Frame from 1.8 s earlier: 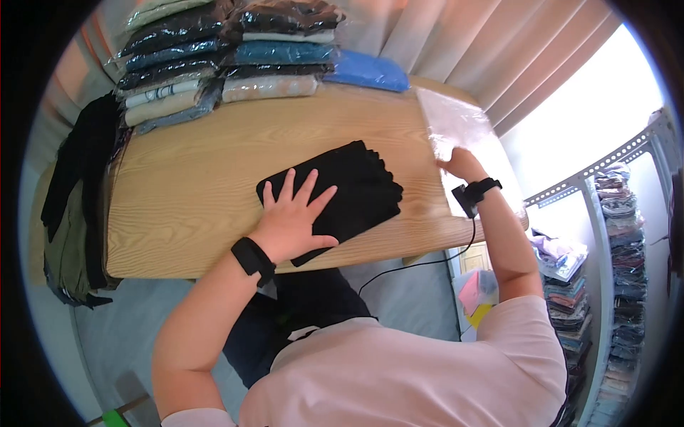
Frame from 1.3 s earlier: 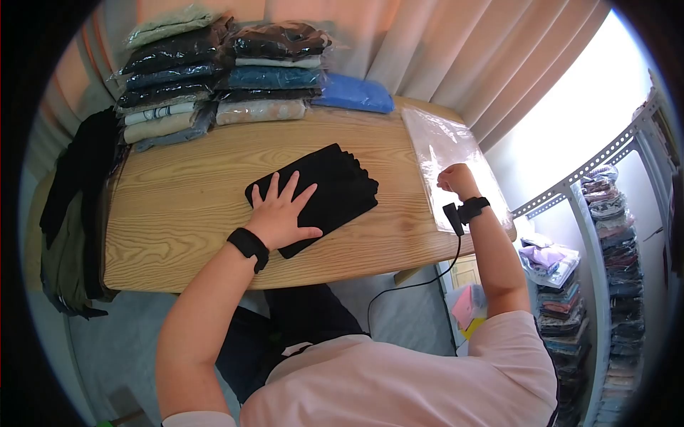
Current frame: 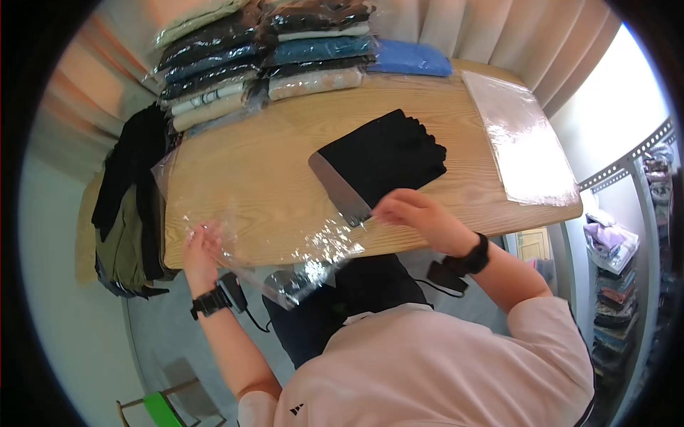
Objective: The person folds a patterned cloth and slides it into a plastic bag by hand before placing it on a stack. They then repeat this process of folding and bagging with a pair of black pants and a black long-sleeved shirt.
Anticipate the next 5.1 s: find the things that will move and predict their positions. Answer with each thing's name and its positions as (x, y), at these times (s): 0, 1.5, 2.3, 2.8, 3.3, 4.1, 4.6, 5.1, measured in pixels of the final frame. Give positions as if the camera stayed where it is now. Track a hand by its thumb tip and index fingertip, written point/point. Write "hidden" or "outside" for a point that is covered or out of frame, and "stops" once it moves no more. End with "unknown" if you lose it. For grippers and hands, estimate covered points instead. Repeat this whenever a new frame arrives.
folded black garment: (378, 164) (382, 155) (422, 205) (452, 228) (457, 237) (421, 239) (399, 224) (413, 207)
left hand: (198, 227)/(204, 222) (384, 185)/(389, 161) (340, 234)/(330, 208) (407, 226)/(387, 206) (435, 230)/(420, 221) (403, 242)/(394, 206) (377, 218)/(368, 186) (418, 267)/(433, 229)
right hand: (389, 205)/(378, 209) (444, 202)/(431, 198) (467, 222)/(444, 206) (490, 234)/(476, 223) (498, 229)/(467, 232) (474, 234)/(435, 214) (443, 204)/(414, 204) (452, 203)/(440, 200)

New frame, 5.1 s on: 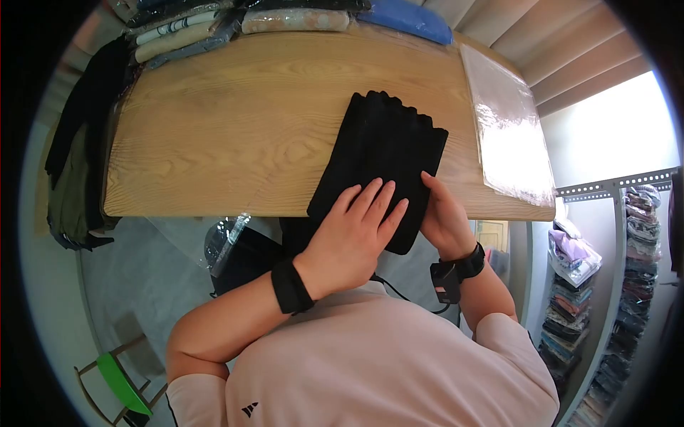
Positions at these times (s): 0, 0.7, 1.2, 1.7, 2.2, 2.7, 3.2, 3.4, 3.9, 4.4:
folded black garment: (379, 169) (368, 183) (359, 188) (372, 176) (343, 160) (370, 125) (354, 153) (312, 183) (273, 177) (235, 131)
clear plastic bag: (208, 160) (208, 160) (208, 160) (208, 160) (208, 160) (196, 159) (194, 155) (188, 158) (177, 159) (184, 154)
left hand: (374, 240)/(399, 199) (357, 249)/(367, 202) (348, 172)/(333, 176) (343, 208)/(351, 179) (242, 250)/(230, 206) (247, 214)/(236, 180) (231, 210)/(209, 181) (208, 214)/(195, 167) (201, 208)/(180, 157) (254, 219)/(242, 158)
right hand: (425, 174)/(411, 168) (418, 198)/(402, 174) (415, 196)/(386, 183) (397, 206)/(388, 194) (400, 191)/(390, 162) (380, 171)/(390, 143) (378, 135)/(361, 141) (329, 182)/(334, 169) (277, 195)/(289, 155) (219, 130)/(252, 116)

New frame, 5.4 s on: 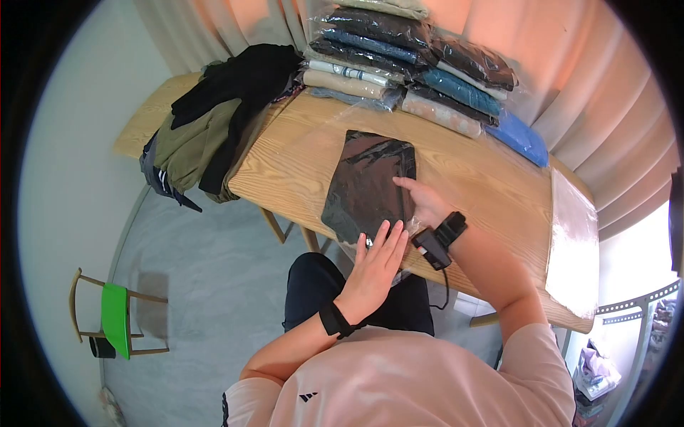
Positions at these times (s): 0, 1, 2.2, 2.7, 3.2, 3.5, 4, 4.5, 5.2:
folded black garment: (370, 186) (344, 149) (343, 149) (376, 159) (434, 193) (437, 193) (436, 203) (435, 212) (429, 225)
clear plastic bag: (358, 192) hidden (359, 196) (379, 214) (420, 244) (424, 244) (425, 253) (431, 239) (430, 222)
right hand: (392, 182)/(383, 187) (334, 163)/(331, 174) (425, 163)/(422, 169) (454, 197)/(452, 205) (496, 264)/(493, 262) (491, 268)/(501, 235) (489, 267)/(480, 261) (498, 252)/(490, 265) (498, 245)/(491, 263)

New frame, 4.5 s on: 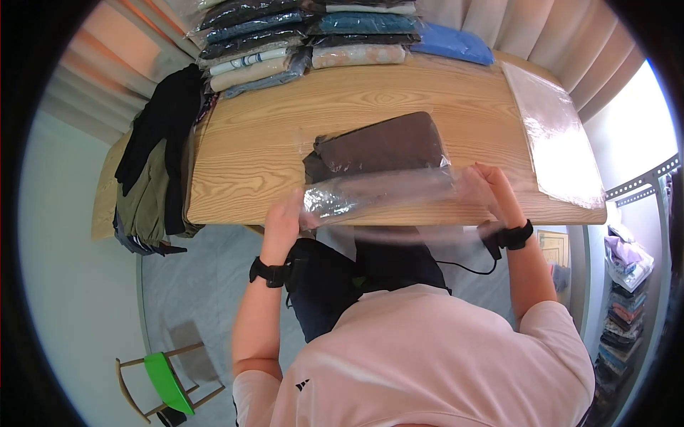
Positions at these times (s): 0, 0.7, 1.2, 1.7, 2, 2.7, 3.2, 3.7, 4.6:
folded black garment: (377, 155) (377, 170) (366, 167) (369, 160) (369, 160) (369, 160) (368, 156) (361, 180) (371, 146)
clear plastic bag: (385, 184) (377, 167) (369, 165) (369, 159) (369, 159) (369, 159) (366, 157) (364, 178) (369, 149)
left hand: (297, 189)/(308, 216) (293, 192)/(303, 213) (292, 189)/(300, 207) (375, 193)/(369, 148) (375, 195)/(370, 151) (355, 196)/(355, 167) (340, 210)/(336, 179) (299, 192)/(302, 187) (306, 159)/(305, 155)
right hand: (465, 170)/(464, 186) (462, 162)/(462, 184) (386, 187)/(385, 161) (385, 178)/(380, 148) (385, 178)/(380, 149) (395, 181)/(388, 145) (438, 201)/(430, 157) (424, 184)/(411, 138) (444, 123)/(431, 130)

